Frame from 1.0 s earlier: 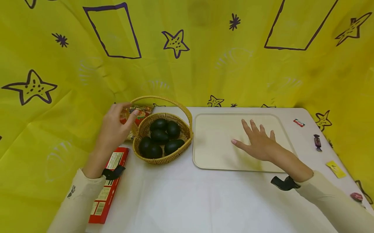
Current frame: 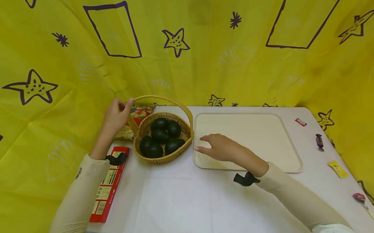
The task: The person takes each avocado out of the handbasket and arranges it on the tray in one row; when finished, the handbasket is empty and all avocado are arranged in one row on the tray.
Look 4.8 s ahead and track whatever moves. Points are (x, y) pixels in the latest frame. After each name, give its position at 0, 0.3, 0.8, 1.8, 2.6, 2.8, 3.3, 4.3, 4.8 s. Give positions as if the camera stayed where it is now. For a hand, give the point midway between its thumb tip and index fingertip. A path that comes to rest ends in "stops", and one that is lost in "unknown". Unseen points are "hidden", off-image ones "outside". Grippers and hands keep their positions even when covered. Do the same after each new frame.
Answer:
dark green avocado: (174, 129) (174, 129) (174, 129) hidden hidden hidden (166, 132) (202, 141) (206, 135)
right hand: (201, 144) (185, 146) (171, 139) (173, 130) (173, 131) (175, 132) (168, 130) (207, 142) (211, 135)

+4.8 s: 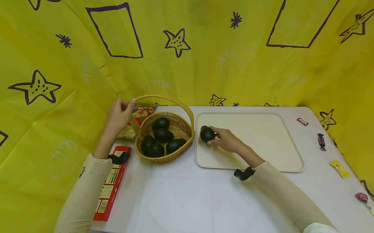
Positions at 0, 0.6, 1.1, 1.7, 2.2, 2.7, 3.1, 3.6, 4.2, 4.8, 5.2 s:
right hand: (212, 134) (205, 133) (207, 133) (213, 132) (217, 133) (205, 132) (205, 133) (203, 134) (179, 141) (159, 148) (155, 148)

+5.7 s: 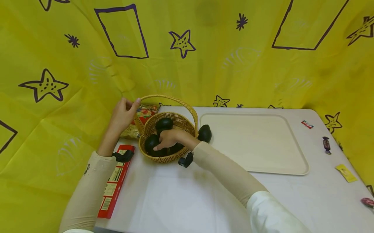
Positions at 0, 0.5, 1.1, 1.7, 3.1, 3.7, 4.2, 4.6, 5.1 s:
dark green avocado: (160, 152) (159, 151) (161, 150) (169, 146) (222, 134) (219, 134) (220, 134) (225, 134) (225, 135)
right hand: (163, 150) (163, 152) (166, 152) (171, 146) (226, 135) (223, 135) (224, 135) (227, 135) (228, 134)

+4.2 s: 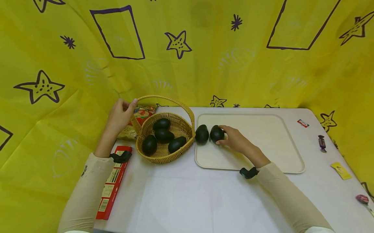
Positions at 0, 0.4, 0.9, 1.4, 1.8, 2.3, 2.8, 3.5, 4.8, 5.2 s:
right hand: (221, 134) (224, 134) (225, 134) (220, 134) (221, 133) (219, 132) (194, 141) (172, 147) (177, 147) (178, 147)

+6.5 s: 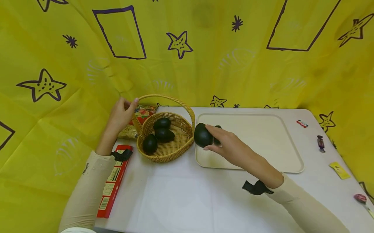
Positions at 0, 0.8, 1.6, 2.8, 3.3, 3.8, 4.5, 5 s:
dark green avocado: (203, 135) (236, 136) stops
right hand: (207, 139) (239, 136) (237, 137) (229, 136) (185, 143) (158, 142) (152, 148) (150, 148)

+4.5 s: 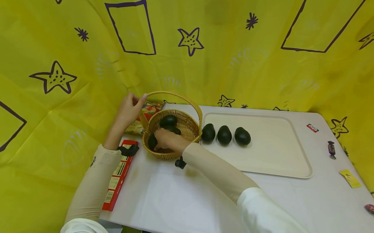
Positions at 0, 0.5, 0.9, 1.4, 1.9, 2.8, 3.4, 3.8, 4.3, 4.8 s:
dark green avocado: (153, 142) (153, 141) (153, 141) (155, 136) (169, 135) (235, 134) (261, 133) (258, 137) stops
right hand: (158, 145) (156, 145) (157, 146) (157, 137) (172, 135) (240, 135) (266, 132) (263, 136) (263, 138) (262, 134)

